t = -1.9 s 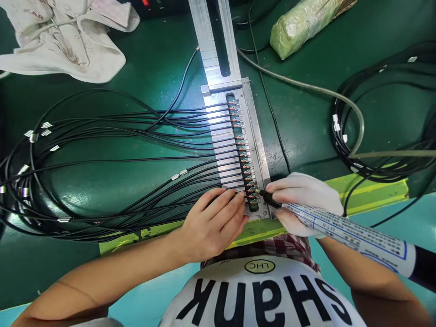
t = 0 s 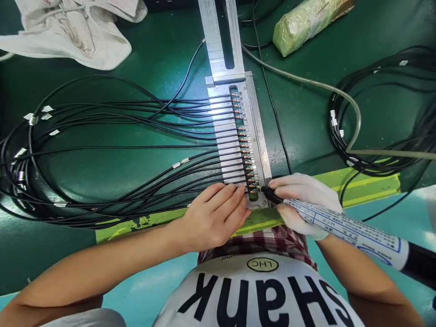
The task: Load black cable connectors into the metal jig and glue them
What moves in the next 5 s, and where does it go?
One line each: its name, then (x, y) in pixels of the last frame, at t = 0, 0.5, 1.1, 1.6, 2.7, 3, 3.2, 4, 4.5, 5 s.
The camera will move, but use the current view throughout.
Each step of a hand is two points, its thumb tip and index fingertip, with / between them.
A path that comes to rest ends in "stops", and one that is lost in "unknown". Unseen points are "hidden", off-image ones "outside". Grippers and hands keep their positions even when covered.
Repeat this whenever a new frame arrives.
right hand: (279, 202)/(275, 197) (277, 203)/(275, 196) (279, 203)/(276, 198) (279, 204)/(279, 199) (278, 199)/(275, 193) (276, 202)/(277, 194) (276, 203)/(275, 195) (278, 207)/(277, 199) (278, 204)/(277, 200) (286, 210)/(283, 204)

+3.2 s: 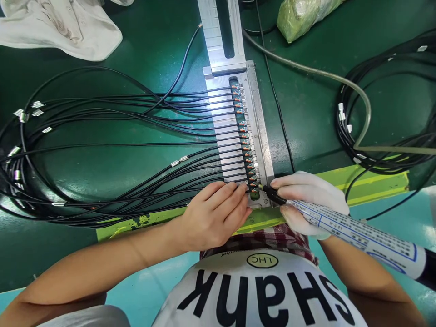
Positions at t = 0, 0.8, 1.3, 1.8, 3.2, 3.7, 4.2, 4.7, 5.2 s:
glue syringe pen with printed label: (354, 233) (356, 236) (358, 237) (364, 241) (362, 245) (361, 244) (359, 241) stops
left hand: (248, 210)/(249, 202) (247, 211)/(248, 203) (251, 220)/(250, 209) (250, 218)/(251, 208) stops
right hand: (279, 205)/(278, 198) (281, 209)/(280, 201) (281, 206)/(280, 202) (289, 213)/(286, 207) (284, 212)/(282, 209) (283, 213)/(282, 209) (283, 209)/(281, 206) (281, 209)/(280, 206) (286, 212)/(282, 209)

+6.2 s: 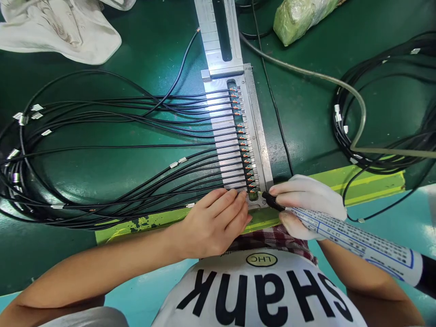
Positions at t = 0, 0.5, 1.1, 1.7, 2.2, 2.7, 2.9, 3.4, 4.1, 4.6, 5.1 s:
glue syringe pen with printed label: (352, 238) (353, 239) (354, 241) (350, 207) outside outside outside outside (307, 5) stops
tape-wrapped cardboard sleeve: (307, 15) (307, 15) (307, 15) (307, 15) outside (305, 43) (296, 98) (293, 131) (330, 98) stops
black cable with metal connector: hidden hidden hidden hidden hidden hidden hidden hidden (99, 109) (150, 127) (171, 134)
left hand: (249, 216)/(249, 207) (248, 217)/(249, 207) (249, 219)/(251, 208) (250, 241)/(257, 230) outside unknown
right hand: (278, 210)/(278, 205) (280, 212)/(277, 208) (280, 216)/(279, 211) (317, 216)/(314, 217) unknown

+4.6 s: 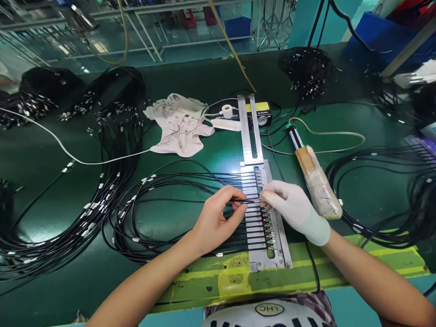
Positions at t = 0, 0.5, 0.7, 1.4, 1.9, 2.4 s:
black cable with metal connector: (232, 202) (238, 205) (238, 205) (239, 207) (241, 201) (187, 190)
left hand: (244, 206)/(246, 203) (246, 209)/(253, 205) (247, 208)/(256, 204) (247, 209)/(252, 207) (246, 204)/(249, 201) (196, 190)/(197, 190)
right hand: (262, 193)/(266, 205) (258, 199)/(259, 209) (259, 200)/(259, 210) (256, 200)/(257, 211) (257, 194)/(258, 211) (194, 176)/(203, 193)

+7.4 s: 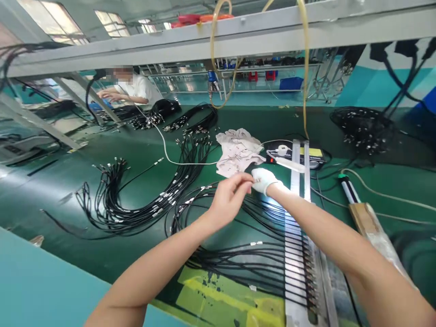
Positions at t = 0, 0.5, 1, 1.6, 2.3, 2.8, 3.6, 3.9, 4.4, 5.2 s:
slotted metal jig lid: (300, 173) (300, 173) (300, 173) (300, 173) (300, 173) (300, 173) (300, 173) (300, 173) (300, 170) (317, 271)
black cable with metal connector: (242, 183) (298, 245) (299, 250) (296, 253) (291, 262) (290, 254) (295, 252) hidden hidden hidden
left hand: (251, 183)/(254, 184) (302, 252)/(308, 252) (293, 261)/(315, 257) (292, 260)/(307, 260) (306, 273)/(301, 264) (297, 258)/(297, 260) (306, 257)/(299, 262) (269, 171)/(267, 179) (263, 168)/(260, 172) (266, 168)/(265, 174)
right hand: (244, 172)/(247, 172) (321, 247)/(315, 261) (311, 246)/(309, 268) (310, 247)/(308, 268) (305, 258)/(308, 277) (302, 253)/(302, 274) (311, 257)/(308, 274) (333, 195)/(320, 197) (299, 138)/(300, 138) outside

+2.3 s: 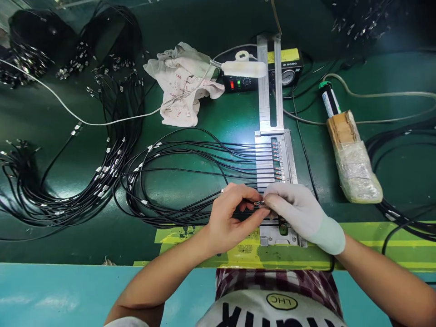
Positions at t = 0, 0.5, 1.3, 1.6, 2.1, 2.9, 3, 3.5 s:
slotted metal jig lid: (270, 84) (270, 84) (270, 84) (270, 84) (270, 92) (282, 201) (286, 202) (281, 196)
black cable with metal connector: (249, 204) (247, 197) (252, 194) hidden hidden hidden hidden hidden
left hand: (266, 211)/(260, 204) (256, 199)/(255, 201) (265, 195)/(258, 202) (209, 91)/(215, 108) (215, 96)/(215, 106) (213, 92)/(215, 104) (214, 122)/(215, 129) (255, 274)/(263, 247)
right hand: (264, 196)/(270, 212) (261, 192)/(262, 213) (271, 194)/(268, 211) (304, 102)/(287, 114) (260, 20)/(264, 26) (290, 274)/(284, 254) (321, 253)/(314, 233) (307, 250)/(302, 224)

